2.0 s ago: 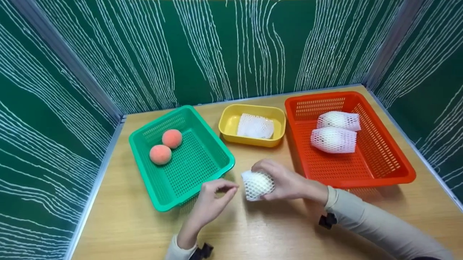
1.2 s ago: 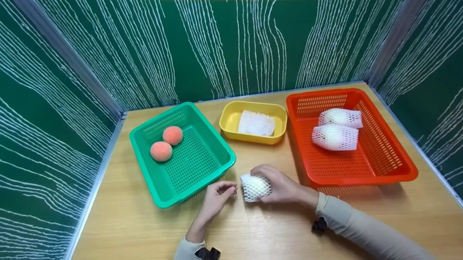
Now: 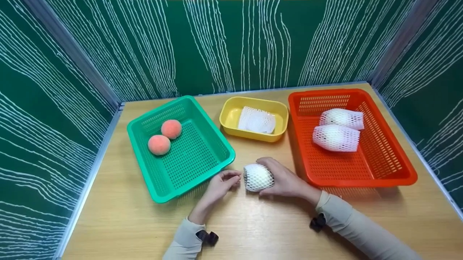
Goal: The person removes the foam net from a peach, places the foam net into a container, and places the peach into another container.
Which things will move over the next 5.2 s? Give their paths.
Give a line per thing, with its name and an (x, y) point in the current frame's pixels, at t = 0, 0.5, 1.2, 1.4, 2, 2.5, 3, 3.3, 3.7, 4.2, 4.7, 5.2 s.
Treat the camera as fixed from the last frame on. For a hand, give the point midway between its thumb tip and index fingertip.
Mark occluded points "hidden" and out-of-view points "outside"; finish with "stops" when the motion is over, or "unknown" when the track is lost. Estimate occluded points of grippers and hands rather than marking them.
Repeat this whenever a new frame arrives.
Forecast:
pale yellow-pink peach: (259, 177) (259, 177) (259, 177) (258, 177) (264, 177) (264, 177) (262, 179) (261, 180) (260, 180) (258, 181) (256, 181) (250, 183)
white foam net sleeve: (258, 177) (262, 178) (261, 178) (259, 177) (262, 177) (263, 178) (262, 179) (262, 180) (261, 180) (263, 180) (267, 180) (278, 179)
left hand: (249, 174) (250, 175) (252, 178) (252, 178) (257, 178) (263, 179) (266, 180) (269, 181) (267, 182) stops
right hand: (268, 177) (275, 178) (271, 176) (268, 176) (272, 175) (272, 174) (270, 176) (272, 176) (272, 177) (286, 175) (294, 176) (304, 176)

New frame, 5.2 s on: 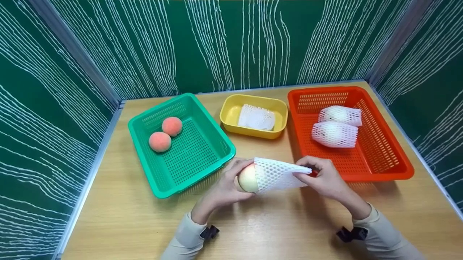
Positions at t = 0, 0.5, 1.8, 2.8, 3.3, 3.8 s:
white foam net sleeve: (279, 174) (287, 171) (271, 127) (269, 105) (262, 117) (261, 117)
right hand: (304, 171) (312, 169) (291, 140) (281, 113) (275, 118) (265, 124)

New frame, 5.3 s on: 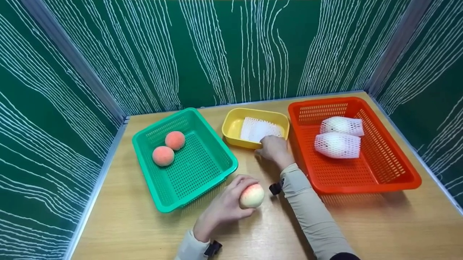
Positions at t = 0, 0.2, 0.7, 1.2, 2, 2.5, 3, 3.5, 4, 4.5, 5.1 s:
pale yellow-pink peach: (251, 196) (251, 196) (250, 195) (247, 196) (239, 193) (215, 163) (198, 139) (194, 133) (196, 135) (196, 139) (196, 140)
left hand: (266, 195) (266, 195) (266, 194) (264, 196) (255, 193) (230, 161) (208, 139) (204, 133) stops
right hand: (269, 149) (269, 149) (266, 142) (247, 160) (242, 167) stops

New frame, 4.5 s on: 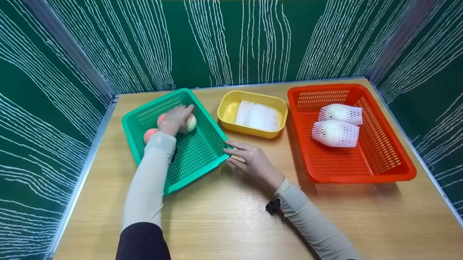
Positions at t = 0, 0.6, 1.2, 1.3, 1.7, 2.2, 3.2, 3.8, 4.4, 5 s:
left hand: (199, 118) (200, 119) (200, 118) (201, 119) (201, 118) (200, 111) (241, 136) (259, 148) (272, 152) (294, 158)
right hand: (235, 154) (235, 154) (235, 155) (235, 155) (235, 155) (236, 154) (235, 155) (243, 152) (265, 170) (298, 181)

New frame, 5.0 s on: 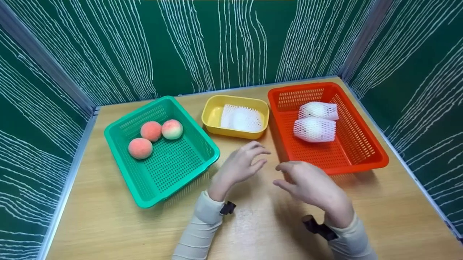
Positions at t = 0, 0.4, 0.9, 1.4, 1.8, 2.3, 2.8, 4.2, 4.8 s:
peach wrapped in white foam net: (314, 129) (314, 129) (314, 129) (314, 129) (314, 129) (313, 131) (310, 131) (303, 128) (299, 134)
left hand: (278, 155) (299, 162) (312, 172) (314, 172) (313, 172) (314, 171) (313, 171) (284, 163) (259, 162)
right hand: (284, 176) (299, 162) (305, 133) (308, 115) (308, 118) (308, 127) (315, 129) (308, 125) (304, 133)

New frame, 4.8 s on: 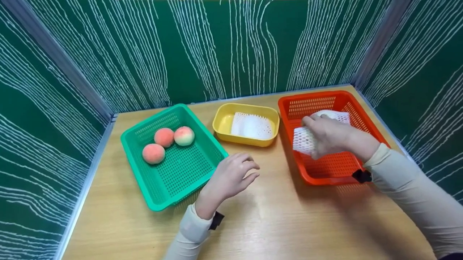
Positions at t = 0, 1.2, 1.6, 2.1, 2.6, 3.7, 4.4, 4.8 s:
peach wrapped in white foam net: (309, 142) (260, 171) (251, 178) (249, 183) (248, 180) (246, 178) (241, 180) (244, 178)
left hand: (268, 169) (249, 176) (245, 179) (246, 181) (244, 183) (235, 185) (237, 184) (241, 181)
right hand: (315, 140) (267, 170) (260, 176) (258, 181) (255, 177) (260, 171) (250, 178) (255, 175)

